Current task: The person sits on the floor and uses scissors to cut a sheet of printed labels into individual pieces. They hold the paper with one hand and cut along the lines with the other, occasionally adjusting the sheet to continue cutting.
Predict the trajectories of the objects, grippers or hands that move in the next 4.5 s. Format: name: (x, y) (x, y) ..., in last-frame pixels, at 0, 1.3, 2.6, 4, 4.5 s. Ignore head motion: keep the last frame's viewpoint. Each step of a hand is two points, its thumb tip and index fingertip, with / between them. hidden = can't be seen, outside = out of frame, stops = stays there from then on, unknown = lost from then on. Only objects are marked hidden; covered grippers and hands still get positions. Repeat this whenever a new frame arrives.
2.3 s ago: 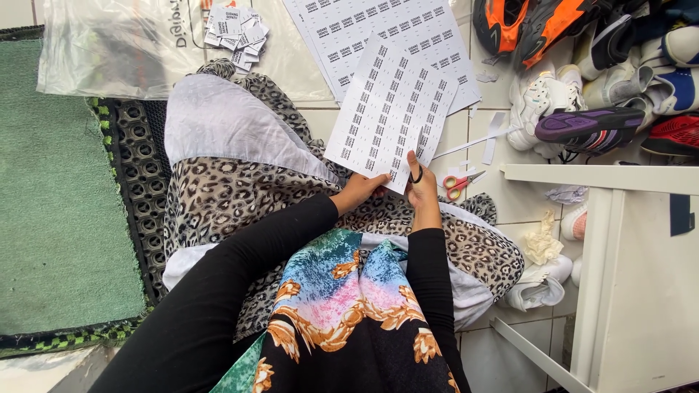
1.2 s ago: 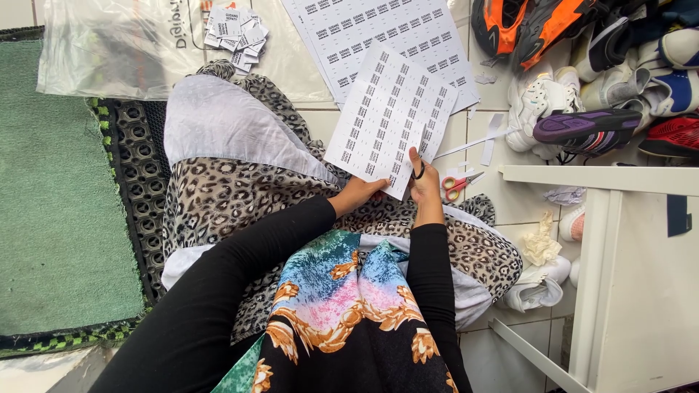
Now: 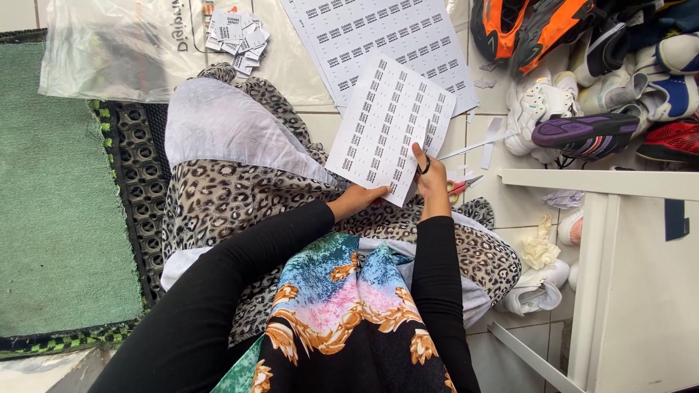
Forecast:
black-handled scissors: (425, 159) (428, 155) (435, 148) (450, 142) (453, 139)
printed label sheet: (391, 128) (388, 132) (387, 139) (392, 148) (393, 147)
left hand: (386, 190)/(382, 197) (382, 193)/(378, 198) (386, 193)/(382, 200) (388, 206)/(386, 203) (388, 213)/(387, 206)
right hand: (415, 142)/(414, 158) (420, 137)/(415, 150) (430, 136)/(426, 150) (445, 124)/(436, 138) (447, 122)/(440, 134)

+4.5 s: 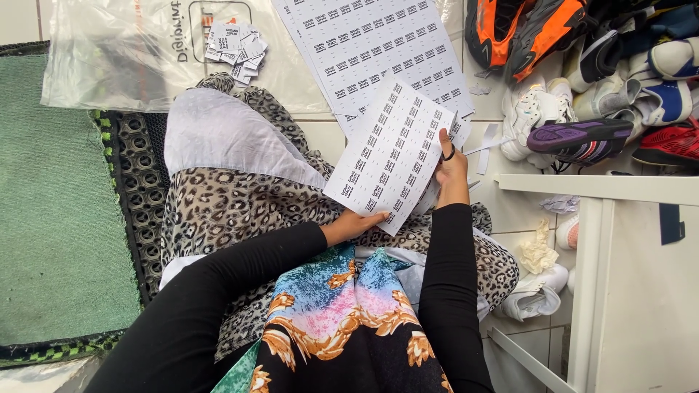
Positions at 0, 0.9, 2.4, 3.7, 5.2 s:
black-handled scissors: (450, 145) (454, 155) (435, 181) (412, 142) (485, 154)
printed label sheet: (391, 154) (400, 135) (385, 43) stops
printed label strip: hidden hidden (406, 155) (386, 146) (410, 153)
left hand: (386, 220)/(385, 212) (391, 189)/(390, 185) (384, 178)/(392, 160) (364, 152)/(373, 138) (377, 160)/(403, 136)
right hand: (444, 128)/(438, 140) (456, 130)/(447, 147) (418, 169)/(432, 173) (388, 149)/(404, 130) (453, 150)/(476, 140)

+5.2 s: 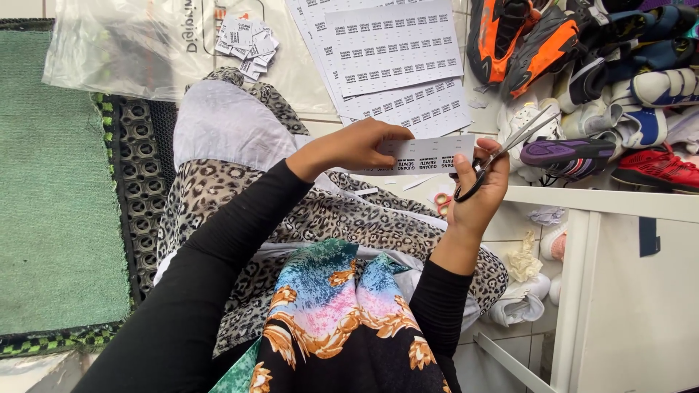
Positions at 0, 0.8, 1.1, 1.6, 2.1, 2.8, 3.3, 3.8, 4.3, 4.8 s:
black-handled scissors: (491, 160) (429, 161) (440, 152) (379, 192) (367, 192) stops
printed label strip: (421, 156) (391, 143) (385, 151) (399, 154) (402, 155) (401, 151) stops
left hand: (390, 161)/(415, 139) (380, 117)/(374, 107) (354, 126)/(351, 113) (353, 144)/(358, 126) stops
right hand: (461, 156)/(484, 147) (413, 170)/(420, 151) (422, 155)/(437, 139) (360, 192)/(366, 184) (349, 203)/(356, 184) (351, 203)/(353, 192) (347, 204)/(355, 203) (349, 201)/(356, 200) (350, 199)/(353, 195) (350, 199)/(353, 191)

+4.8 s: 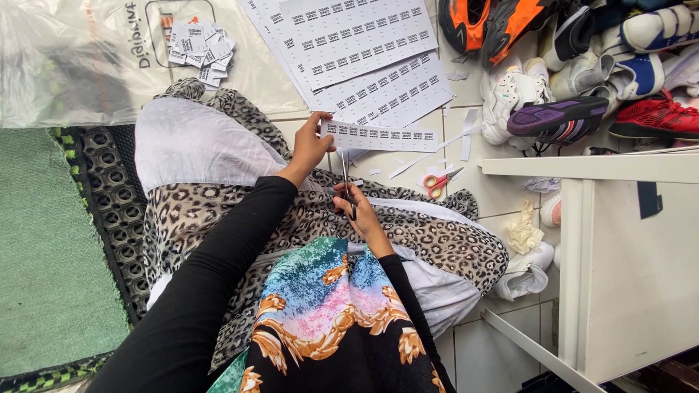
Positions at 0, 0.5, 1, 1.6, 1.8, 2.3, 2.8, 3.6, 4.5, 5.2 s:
black-handled scissors: (348, 190) (347, 187) (351, 176) stops
printed label strip: (380, 138) (381, 139) (386, 146) (388, 150) (387, 151) (389, 152) stops
left hand: (330, 137)/(330, 117) (332, 139)/(335, 117) (338, 148)/(341, 126) (344, 152)/(344, 130) (346, 153)/(345, 131) (346, 154)/(345, 132) stops
right hand: (333, 197)/(335, 188) (334, 193)/(336, 188) (341, 180)/(340, 180) (343, 180)/(341, 177) stops

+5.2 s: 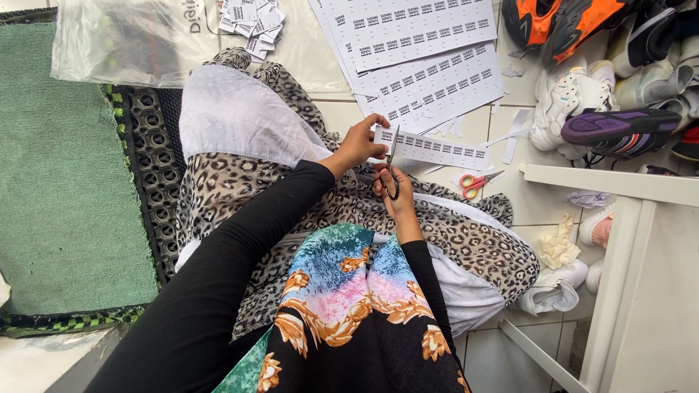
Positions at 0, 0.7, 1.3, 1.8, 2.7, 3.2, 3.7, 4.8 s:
printed label strip: (431, 151) (434, 154) (436, 156) (445, 159) stops
left hand: (385, 149)/(389, 125) (388, 154)/(392, 131) (387, 159)/(391, 136) (387, 157)/(393, 135) (382, 134)/(380, 128) (388, 144)/(384, 136) (389, 146)/(384, 137) (388, 152)/(385, 143)

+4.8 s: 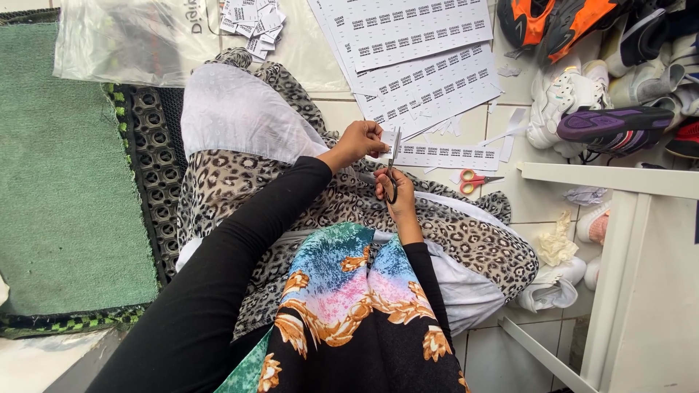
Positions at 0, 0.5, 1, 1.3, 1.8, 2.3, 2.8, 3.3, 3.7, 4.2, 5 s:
black-handled scissors: (392, 169) (393, 168) (393, 169) (399, 169) (397, 170) (432, 173) (425, 171) (425, 169) (429, 166) (403, 161) (363, 142)
printed label strip: (444, 156) (444, 156) (444, 156) (444, 156) (444, 156) (444, 156) (444, 156) (449, 160) (420, 118) (396, 104) (370, 81)
small single paper label: (388, 143) (387, 150) (388, 150) (381, 141) (241, 2) hidden hidden hidden hidden hidden hidden
left hand: (388, 149)/(385, 140) (387, 158)/(384, 148) (387, 159)/(384, 150) (384, 145)/(383, 137) (253, 16)/(229, 7) (384, 146)/(389, 126) (393, 175)/(385, 151) (390, 155)/(396, 150) (376, 111)/(382, 99) (346, 93)/(347, 90) (316, 78)/(313, 75)
right hand: (379, 171)/(377, 172) (382, 168)/(379, 171) (380, 170)/(379, 173) (385, 169)/(382, 169) (383, 174)/(382, 172) (415, 166)/(425, 166) (407, 169)/(420, 165) (405, 170)/(417, 166) (406, 173)/(422, 166) (397, 172)/(399, 161) (353, 151)/(359, 137)

